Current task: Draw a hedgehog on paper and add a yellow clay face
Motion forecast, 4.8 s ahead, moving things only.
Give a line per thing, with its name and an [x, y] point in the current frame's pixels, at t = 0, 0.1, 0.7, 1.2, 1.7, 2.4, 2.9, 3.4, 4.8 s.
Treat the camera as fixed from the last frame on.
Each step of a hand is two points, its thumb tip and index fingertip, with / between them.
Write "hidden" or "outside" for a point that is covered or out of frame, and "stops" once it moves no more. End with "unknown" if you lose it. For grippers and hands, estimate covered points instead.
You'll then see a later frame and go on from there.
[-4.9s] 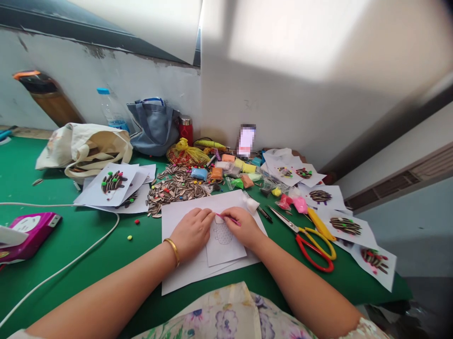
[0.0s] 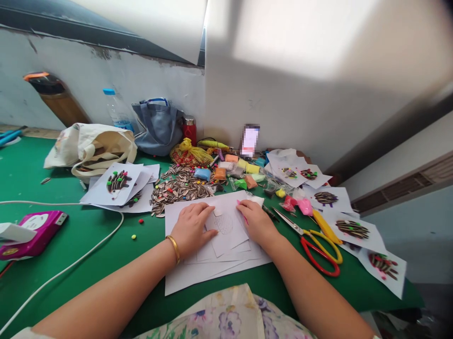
small white paper with hedgehog drawing: [228, 230] [228, 233] [227, 234] [225, 235] [220, 206] [221, 211] stops
pink plastic clay tool: [241, 208] [242, 214] hidden hidden hidden [235, 200] stops
left hand: [214, 230]/[215, 209] [214, 231]/[215, 208] [215, 231]/[216, 207] [205, 219]/[212, 207] [199, 204]/[198, 208] [215, 220]/[212, 211] [215, 221]/[214, 214] [215, 220]/[213, 213] [212, 214]/[212, 209]
right hand: [246, 216]/[234, 208] [247, 220]/[234, 206] [232, 227]/[230, 210] [236, 223]/[231, 209] [247, 207]/[240, 198] [238, 215]/[230, 212] [236, 217]/[228, 213] [236, 217]/[228, 213] [234, 220]/[229, 223]

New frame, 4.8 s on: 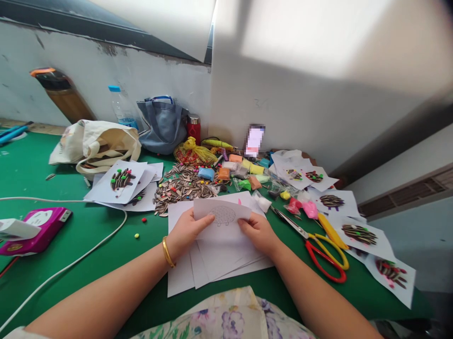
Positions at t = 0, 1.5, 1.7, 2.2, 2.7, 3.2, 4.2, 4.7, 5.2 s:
small white paper with hedgehog drawing: [222, 213] [226, 211] [226, 211] [224, 213] [231, 226] [233, 238] [233, 244] [235, 245] [231, 234]
left hand: [217, 215]/[216, 209] [216, 214]/[216, 209] [216, 214]/[216, 210] [209, 207]/[212, 204] [217, 216]/[218, 216] [222, 238]/[217, 202] [222, 256]/[231, 229] [224, 256]/[234, 231] [223, 246]/[227, 218]
right hand: [239, 221]/[233, 224] [242, 217]/[235, 215] [242, 216]/[235, 217] [244, 215]/[237, 220] [236, 221]/[235, 217] [242, 215]/[237, 211] [246, 211]/[243, 213] [243, 212]/[241, 215] [243, 211]/[240, 211]

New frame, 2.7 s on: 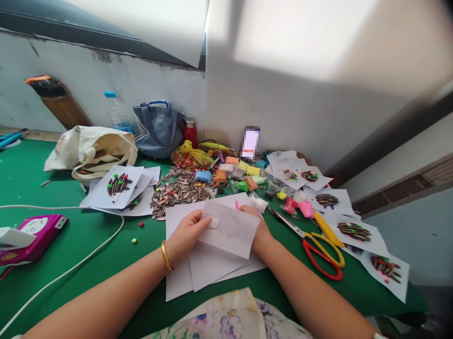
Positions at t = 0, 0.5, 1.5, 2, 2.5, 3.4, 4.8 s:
small white paper with hedgehog drawing: [228, 228] [231, 240] [231, 246] [232, 247] [228, 236] [229, 227] [228, 232]
pink plastic clay tool: [237, 206] [233, 210] [236, 209] [235, 210] [236, 207] [237, 207] [229, 219]
left hand: [213, 218]/[215, 219] [220, 240]/[214, 204] [220, 258]/[229, 231] [222, 258]/[232, 233] [221, 248]/[225, 220] [216, 252]/[221, 219] [219, 258]/[222, 224]
right hand: [234, 223]/[233, 218] [240, 217]/[234, 213] [244, 212]/[241, 214] [240, 214]/[238, 216] [240, 213]/[237, 213] [243, 213]/[238, 212] [234, 218]/[228, 218]

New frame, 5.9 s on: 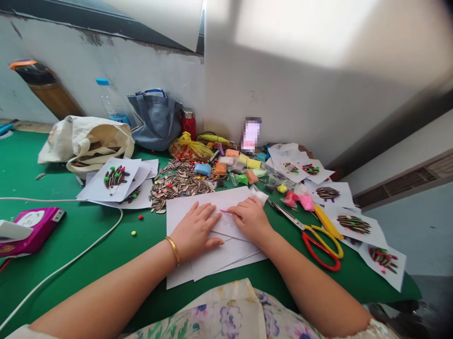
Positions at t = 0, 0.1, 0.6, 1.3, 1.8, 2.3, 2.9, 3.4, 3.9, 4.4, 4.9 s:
pink plastic clay tool: [229, 213] [229, 213] [236, 199] stops
left hand: [223, 244]/[222, 214] [223, 243]/[223, 214] [223, 244]/[222, 213] [218, 242]/[218, 203] [217, 243]/[218, 215] [218, 242]/[218, 216] [216, 244]/[217, 215] [217, 243]/[217, 215] [217, 242]/[217, 216] stops
right hand: [233, 213]/[227, 212] [234, 213]/[227, 213] [246, 205]/[238, 195] [230, 223]/[225, 219] [222, 232]/[220, 215] [221, 234]/[219, 216] [221, 235]/[217, 215] [222, 232]/[219, 208] [222, 231]/[219, 208] [222, 233]/[219, 208] [224, 238]/[220, 214]

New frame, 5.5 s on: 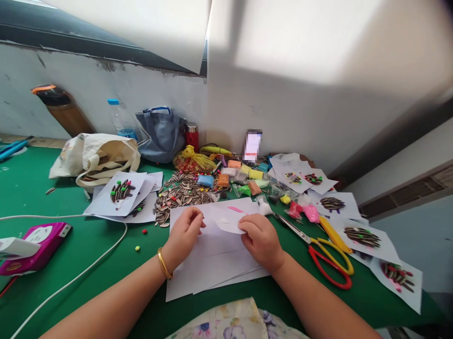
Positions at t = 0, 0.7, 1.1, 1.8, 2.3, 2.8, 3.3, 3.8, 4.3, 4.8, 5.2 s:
small white paper with hedgehog drawing: [232, 218] [224, 221] [224, 220] [224, 220] [224, 220] [224, 221] [226, 220] [225, 221] [223, 221] stops
left hand: [202, 215]/[204, 219] [216, 226]/[216, 220] [219, 230]/[218, 220] [218, 228]/[216, 219] [218, 228]/[216, 219] [216, 227]/[215, 217] stops

